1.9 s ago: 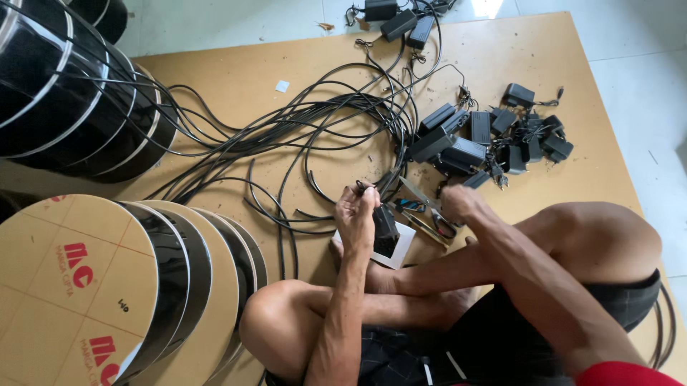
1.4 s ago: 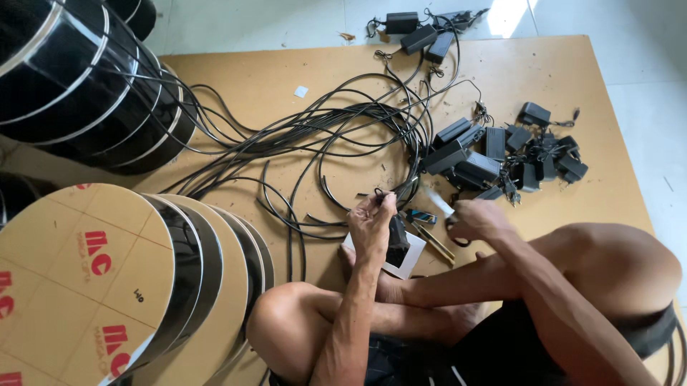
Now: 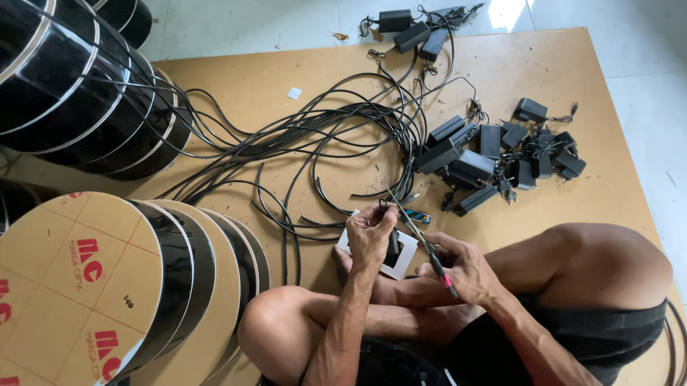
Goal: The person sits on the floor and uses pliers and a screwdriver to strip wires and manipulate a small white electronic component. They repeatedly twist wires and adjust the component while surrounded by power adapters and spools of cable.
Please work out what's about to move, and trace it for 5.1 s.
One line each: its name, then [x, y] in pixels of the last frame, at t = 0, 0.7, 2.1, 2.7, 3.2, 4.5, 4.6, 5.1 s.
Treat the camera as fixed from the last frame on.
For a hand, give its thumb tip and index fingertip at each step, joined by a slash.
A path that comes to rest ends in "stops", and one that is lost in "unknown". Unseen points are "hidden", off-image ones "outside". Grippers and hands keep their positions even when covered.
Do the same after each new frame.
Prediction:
scissors with black and pink handles: [429, 251] [461, 221] [410, 223] [403, 226] [421, 195] [413, 189] [406, 190] [429, 192]
black power adapter with cord: [393, 247] [395, 248] [391, 253] [391, 253] [405, 226] [389, 228] [387, 229] [381, 231]
left hand: [399, 211]/[398, 210] [407, 208]/[411, 211] [397, 207]/[404, 202] [388, 205]/[396, 204] [394, 208]/[387, 213] [391, 204]/[390, 203] [396, 206]/[392, 203] [375, 205]/[373, 201]
right hand: [419, 272]/[421, 243] [415, 223]/[422, 200] [397, 227]/[407, 207] [397, 229]/[410, 200] [405, 200]/[426, 173] [414, 192]/[427, 171] [414, 189]/[421, 174] [445, 213]/[449, 197]

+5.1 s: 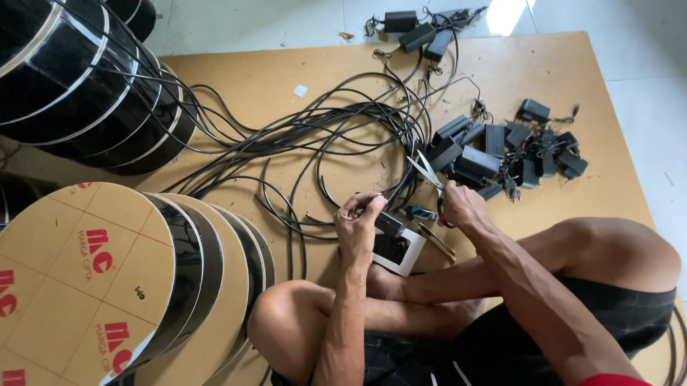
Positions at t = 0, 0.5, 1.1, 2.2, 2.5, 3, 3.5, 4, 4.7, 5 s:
scissors with black and pink handles: [437, 184] [436, 187] [418, 187] stops
black power adapter with cord: [389, 224] [389, 225] [386, 226] [434, 207] [435, 217] [386, 235] [366, 248] [357, 251] [353, 245] [350, 247]
yellow utility knife: [436, 240] [436, 240] [423, 232] [504, 188] [549, 191] [419, 206] [395, 242] [385, 242] [388, 231] [371, 278]
left hand: [383, 198]/[380, 194] [384, 200]/[379, 195] [381, 202]/[378, 195] [296, 190]/[307, 196] [290, 196]/[267, 202] [418, 229]/[412, 214] [393, 233]/[393, 227] [383, 238]/[381, 234] [380, 234]/[380, 230] [376, 232]/[378, 228]
right hand: [447, 210]/[451, 194] [451, 212]/[458, 187] [433, 234]/[434, 234] [466, 175]/[462, 173] [472, 186]/[465, 185] [421, 199]/[416, 196] [421, 211]/[414, 206] [416, 214]/[408, 216] [410, 209]/[406, 213] [400, 237]/[403, 203]

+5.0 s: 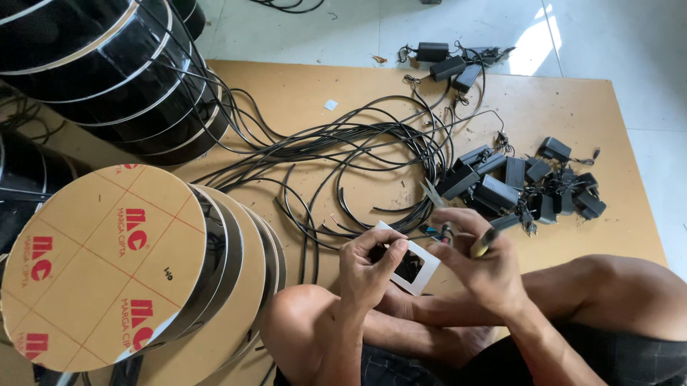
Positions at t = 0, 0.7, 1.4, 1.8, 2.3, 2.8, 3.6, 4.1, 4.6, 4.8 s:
black power adapter with cord: [378, 253] [379, 257] [367, 255] [367, 257] [363, 256] hidden hidden [368, 258] stops
yellow utility knife: [483, 242] [464, 257] [450, 251] [417, 254] [405, 252] stops
left hand: [406, 242]/[407, 238] [401, 241]/[404, 240] [386, 237]/[392, 234] [389, 239]/[392, 237] [384, 239]/[386, 239] [385, 241]/[382, 236] [385, 240]/[381, 234] [387, 241]/[385, 236] [387, 243]/[390, 240] [391, 243]/[392, 239]
right hand: [428, 249]/[435, 217] [431, 239]/[427, 241] [449, 270]/[440, 253] [417, 266]/[414, 238] [407, 264]/[404, 237] [408, 264]/[403, 236] [407, 264]/[402, 237] [408, 264]/[401, 240] [414, 258]/[407, 235] [416, 257]/[408, 234]

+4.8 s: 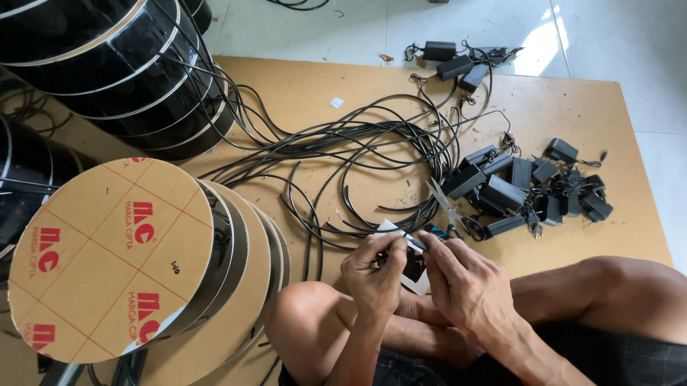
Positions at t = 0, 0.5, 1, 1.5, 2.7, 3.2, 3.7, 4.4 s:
black power adapter with cord: [380, 258] [386, 262] [393, 267] [401, 270] [410, 271] stops
yellow utility knife: [419, 246] [424, 250] [432, 251] [466, 247] [493, 273] [489, 279] [483, 289] [482, 286]
left hand: [401, 239]/[403, 236] [406, 242]/[411, 245] [411, 248]/[417, 250] [422, 252]/[427, 252] [438, 262]/[439, 262] [435, 265]/[442, 265] [432, 263]/[440, 267] [436, 267]/[440, 264]
right hand: [427, 254]/[419, 230] [432, 254]/[424, 231] [436, 255]/[428, 233] [448, 249]/[444, 217] [448, 263]/[450, 264] [446, 272]/[443, 264] [454, 263]/[446, 258] [463, 252]/[454, 254]

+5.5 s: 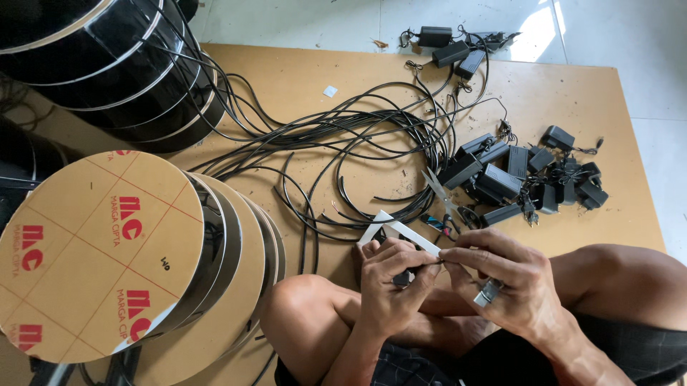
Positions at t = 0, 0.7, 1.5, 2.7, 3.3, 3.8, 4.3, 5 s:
black power adapter with cord: [403, 278] [408, 285] [371, 260] [384, 262] [329, 261] hidden hidden [367, 235]
yellow utility knife: [487, 293] [475, 293] [498, 201] hidden [462, 248] stops
black cable with stripped end: [331, 237] [331, 237] [331, 237] [331, 237] [342, 239] [388, 197] [403, 194] [408, 200]
left hand: [437, 266]/[438, 259] [443, 271]/[447, 263] [393, 249]/[397, 246] [384, 244]/[383, 236] [304, 242]/[297, 240] [394, 209]/[383, 195] [412, 192]/[415, 186] [421, 197]/[426, 191]
right hand: [453, 264]/[442, 259] [444, 266]/[447, 261] [471, 207]/[480, 180] [414, 223]/[404, 214] [363, 229]/[359, 210] [400, 197]/[398, 186] [396, 248]/[391, 248] [411, 260]/[402, 243]

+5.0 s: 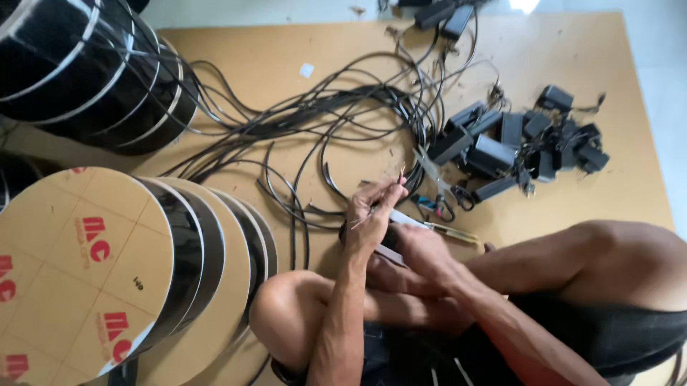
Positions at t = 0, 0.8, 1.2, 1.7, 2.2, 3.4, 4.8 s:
black power adapter with cord: [347, 233] [351, 230] [358, 229] [359, 231] [359, 230] [362, 232] [356, 236]
black cable with stripped end: [386, 193] [399, 205] [410, 212] [416, 219] [414, 221] [418, 227] [404, 222]
left hand: [401, 188]/[406, 180] [418, 197]/[422, 192] [430, 208]/[433, 206] [432, 213]/[435, 213] [431, 217]/[435, 214] [438, 224]/[440, 220] [428, 222]/[429, 218]
right hand: [401, 246]/[392, 229] [440, 215]/[439, 198] [457, 216]/[455, 202] [453, 216]/[450, 205] [454, 213]/[449, 203] [446, 216]/[446, 228] [448, 203]/[439, 199]

